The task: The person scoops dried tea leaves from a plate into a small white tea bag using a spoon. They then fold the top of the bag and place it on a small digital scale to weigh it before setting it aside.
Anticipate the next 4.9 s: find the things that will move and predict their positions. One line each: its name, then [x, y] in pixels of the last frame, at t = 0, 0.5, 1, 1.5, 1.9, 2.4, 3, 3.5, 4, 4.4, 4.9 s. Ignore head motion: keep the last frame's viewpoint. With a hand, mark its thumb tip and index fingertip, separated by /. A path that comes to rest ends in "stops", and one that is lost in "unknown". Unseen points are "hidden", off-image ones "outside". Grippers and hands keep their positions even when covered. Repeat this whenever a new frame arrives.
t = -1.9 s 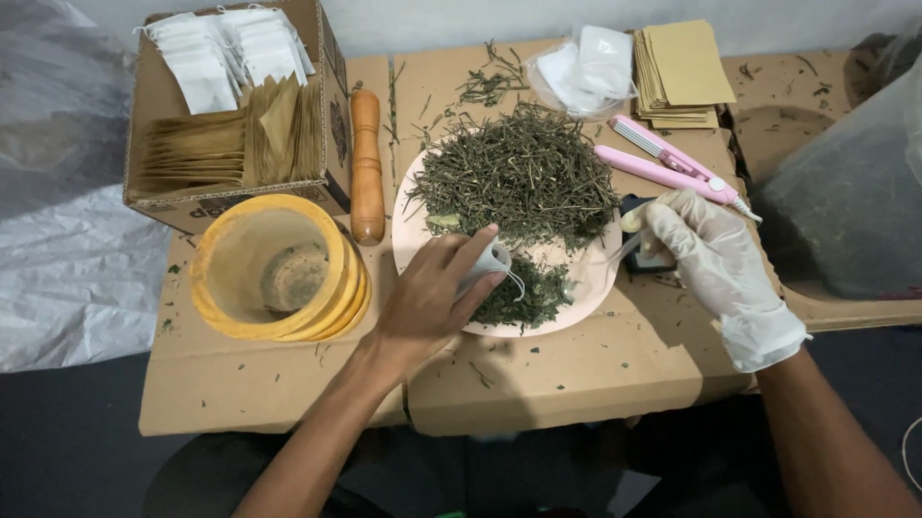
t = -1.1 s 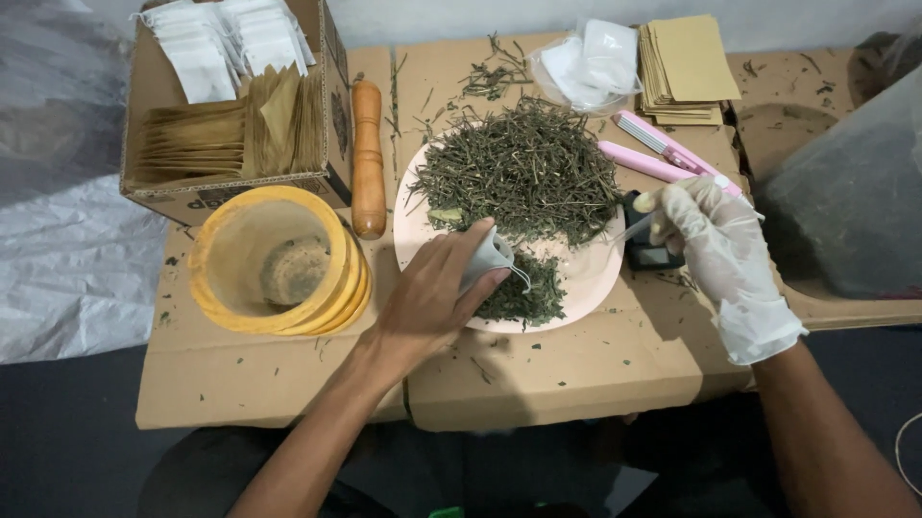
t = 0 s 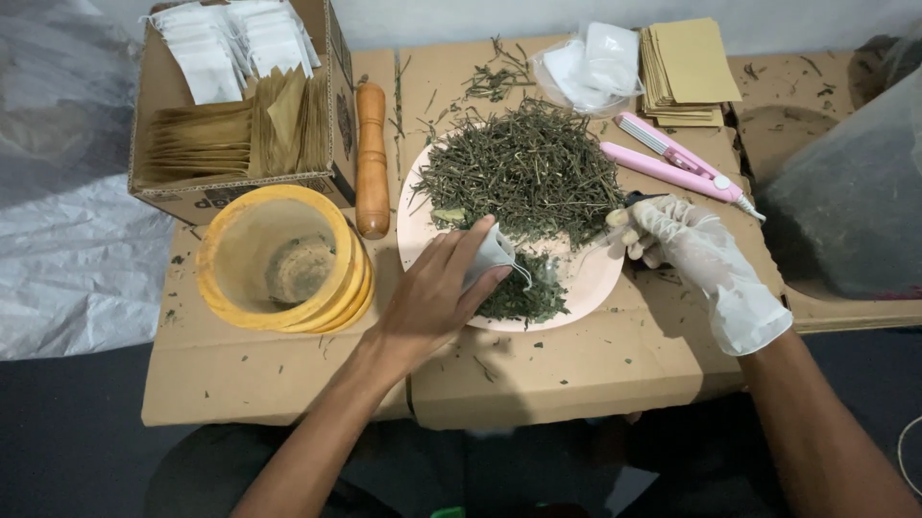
small white drawstring tea bag: [491, 255] [491, 254] [492, 256] [496, 259] [499, 260] [507, 263] [509, 262] [513, 262] [509, 256] stops
clear plastic spoon: [591, 248] [588, 249] [581, 251] [601, 223] [573, 227] [566, 241] [544, 243] [541, 245] [549, 239] [562, 234] [573, 224]
left hand: [509, 276]/[495, 221] [507, 275]/[494, 220] [507, 275]/[495, 220] [507, 280]/[492, 224] [514, 281]/[499, 228] [527, 285]/[510, 233] [527, 284]/[514, 230] [524, 283]/[530, 232] [525, 279]/[526, 237] [514, 272]/[518, 238] [512, 270]/[512, 242]
right hand: [630, 207]/[616, 223] [622, 212]/[612, 228] [626, 210]/[614, 222] [673, 185]/[661, 190] [651, 195]/[627, 198] [622, 214]/[607, 219] [590, 212]/[574, 215] [575, 215]/[562, 222] [600, 205]/[583, 209] [624, 202]/[606, 207] [660, 205]/[641, 207]

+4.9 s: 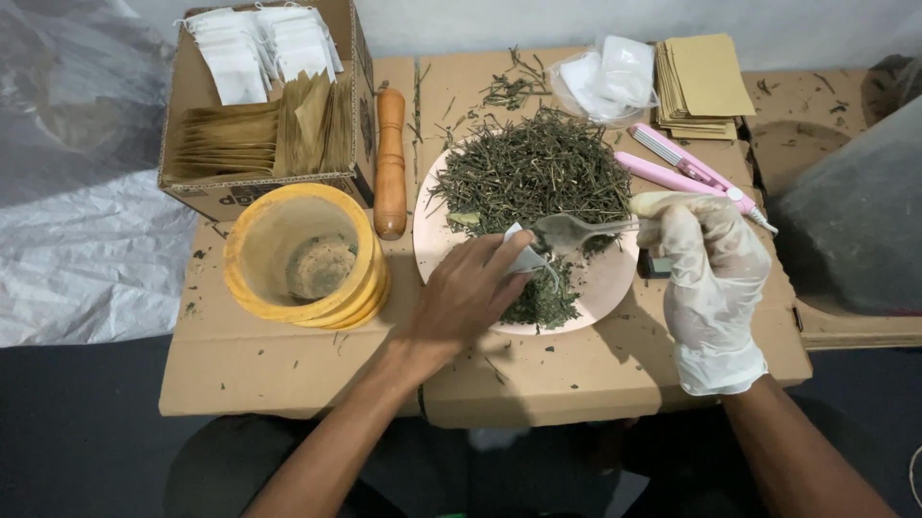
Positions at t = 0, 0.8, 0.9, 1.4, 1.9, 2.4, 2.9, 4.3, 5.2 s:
clear plastic spoon: [589, 229] [605, 216] [596, 211] [595, 211] [570, 225] [542, 253] [554, 240] [584, 218] [555, 244]
left hand: [526, 273]/[528, 245] [525, 269]/[528, 235] [528, 269]/[527, 231] [525, 269]/[525, 227] [524, 267]/[508, 203] [522, 271]/[521, 228] [528, 274]/[514, 215] [521, 267]/[512, 219] [533, 282]/[522, 224]
right hand: [676, 212]/[657, 214] [709, 189]/[683, 192] [704, 188]/[675, 188] [703, 186]/[667, 186] [660, 206]/[630, 207] [611, 240]/[581, 240] [616, 225]/[588, 216] [678, 190]/[648, 191] [630, 233]/[606, 232]

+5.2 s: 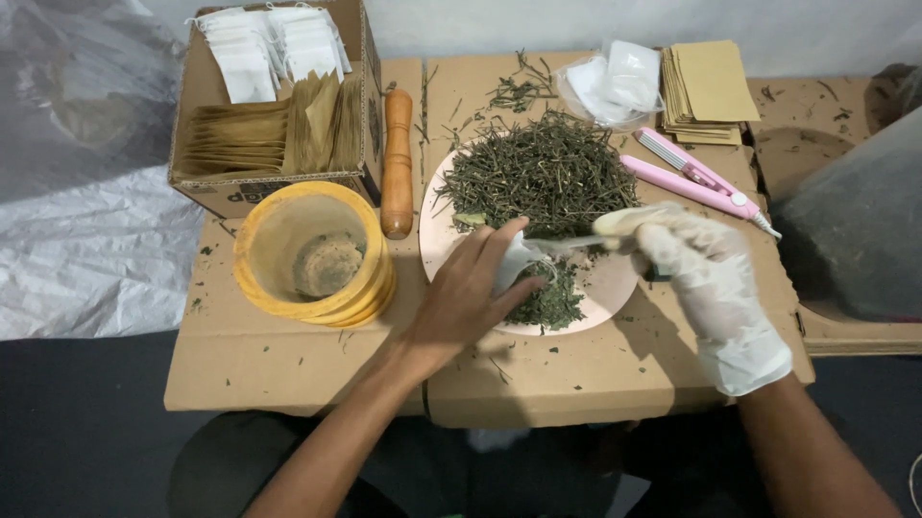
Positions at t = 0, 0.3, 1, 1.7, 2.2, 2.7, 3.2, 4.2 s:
small white drawstring tea bag: [516, 260] [514, 262] [494, 262] [505, 263] [509, 264] [520, 271] [502, 256] [503, 259]
clear plastic spoon: [563, 243] [568, 243] [617, 241] [605, 253] [608, 251] [592, 244] [611, 238] [605, 250]
left hand: [540, 281]/[529, 224] [527, 276]/[527, 224] [504, 279]/[505, 224] [517, 277]/[516, 220] [519, 282]/[525, 233] [531, 290]/[534, 236] [518, 266]/[510, 217] [518, 269]/[512, 219]
right hand: [638, 233]/[614, 232] [641, 227]/[617, 226] [671, 216]/[650, 220] [648, 214]/[625, 228] [658, 213]/[633, 225] [666, 217]/[634, 218] [677, 202]/[655, 210] [651, 211]/[623, 226]

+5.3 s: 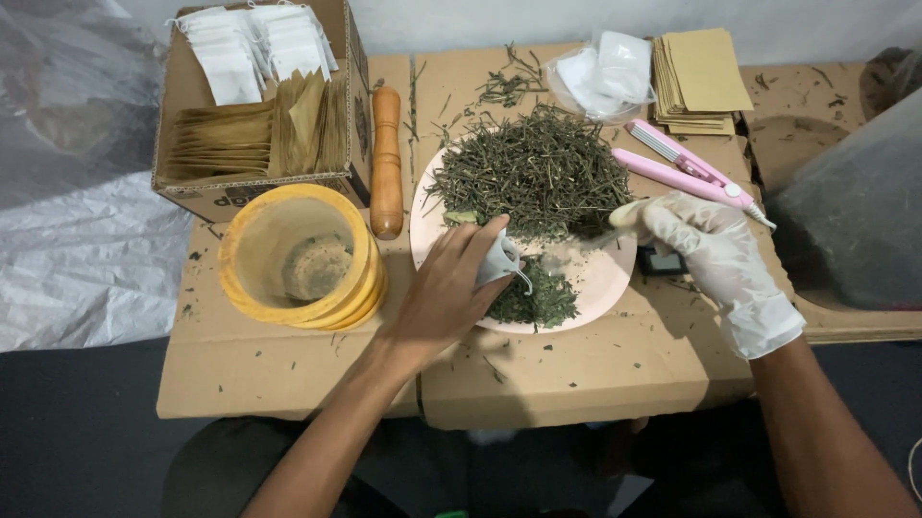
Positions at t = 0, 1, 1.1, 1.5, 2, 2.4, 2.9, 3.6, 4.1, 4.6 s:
small white drawstring tea bag: [497, 260] [494, 258] [494, 257] [493, 257] [491, 257] [491, 257] [494, 258] [504, 270] [523, 276] [525, 277]
clear plastic spoon: [595, 239] [570, 232] [574, 226] [574, 225] [583, 218] [599, 221] [599, 245] [607, 237] [575, 253] [587, 263]
left hand: [511, 277]/[506, 221] [506, 274]/[506, 217] [507, 275]/[505, 217] [507, 272]/[505, 217] [506, 272]/[504, 215] [508, 270]/[502, 216] [510, 272]/[503, 218] [530, 296]/[512, 232] [547, 302]/[531, 244] [551, 300]/[539, 244]
right hand: [645, 213]/[623, 219] [613, 214]/[598, 214] [620, 211]/[604, 209] [623, 205]/[605, 206] [622, 202]/[608, 202] [654, 199]/[636, 197] [640, 217]/[621, 223] [670, 188]/[658, 190] [632, 212]/[615, 220] [637, 234]/[621, 242]

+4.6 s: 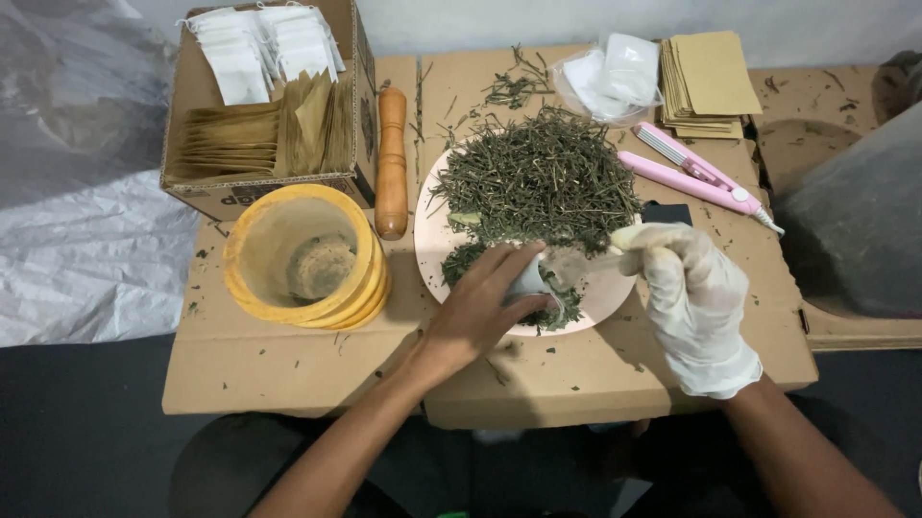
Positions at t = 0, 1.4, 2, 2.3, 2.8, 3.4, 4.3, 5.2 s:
small white drawstring tea bag: [529, 279] [525, 274] [526, 275] [493, 252] [477, 244] [523, 271] [555, 267] [559, 254]
clear plastic spoon: [591, 266] [582, 256] [577, 261] [582, 232] [557, 260] hidden hidden hidden
left hand: [554, 302]/[542, 246] [546, 293]/[540, 246] [552, 302]/[536, 240] [522, 267]/[510, 210] [509, 249]/[489, 201] [561, 288]/[531, 263] [547, 263]/[536, 263] [541, 257]/[532, 260]
right hand: [641, 237]/[625, 245] [660, 220]/[630, 223] [635, 232]/[613, 242] [649, 228]/[630, 220] [600, 302]/[590, 277] [523, 331]/[530, 290] [538, 286]/[543, 256] [550, 276]/[552, 263]

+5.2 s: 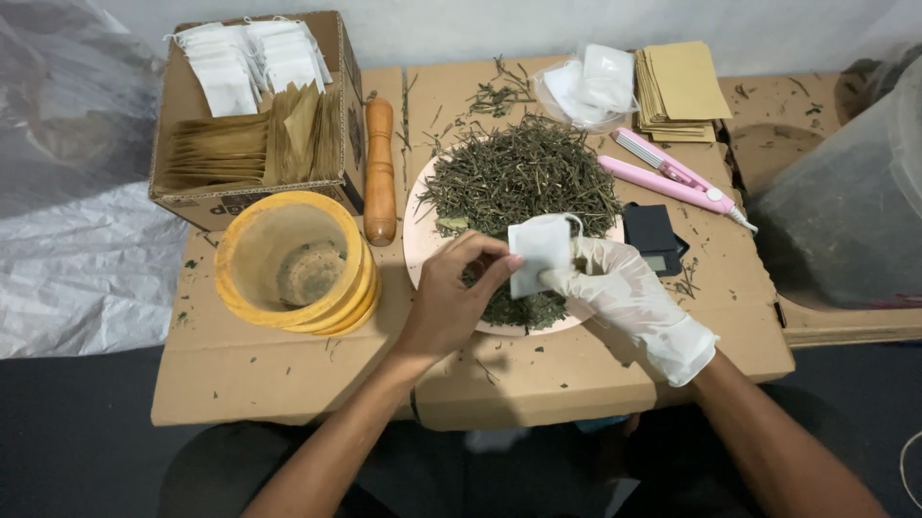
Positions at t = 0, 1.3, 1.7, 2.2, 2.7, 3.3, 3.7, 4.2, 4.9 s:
small white drawstring tea bag: [540, 256] [530, 263] [521, 276] [520, 279] [519, 279] [522, 279] stops
left hand: [523, 259]/[515, 262] [516, 255]/[513, 257] [519, 261]/[511, 256] [513, 262]/[518, 266] [511, 260]/[512, 271] [512, 257]/[515, 264] [516, 258]/[515, 266] [504, 251]/[512, 262] [513, 261]/[509, 264]
right hand: [533, 278]/[534, 265] [539, 286]/[545, 277] [527, 274]/[529, 259] [528, 273]/[528, 259] [524, 266]/[525, 254] [525, 265]/[527, 250] [531, 267]/[533, 250] [524, 274]/[531, 253] [537, 268]/[540, 247]

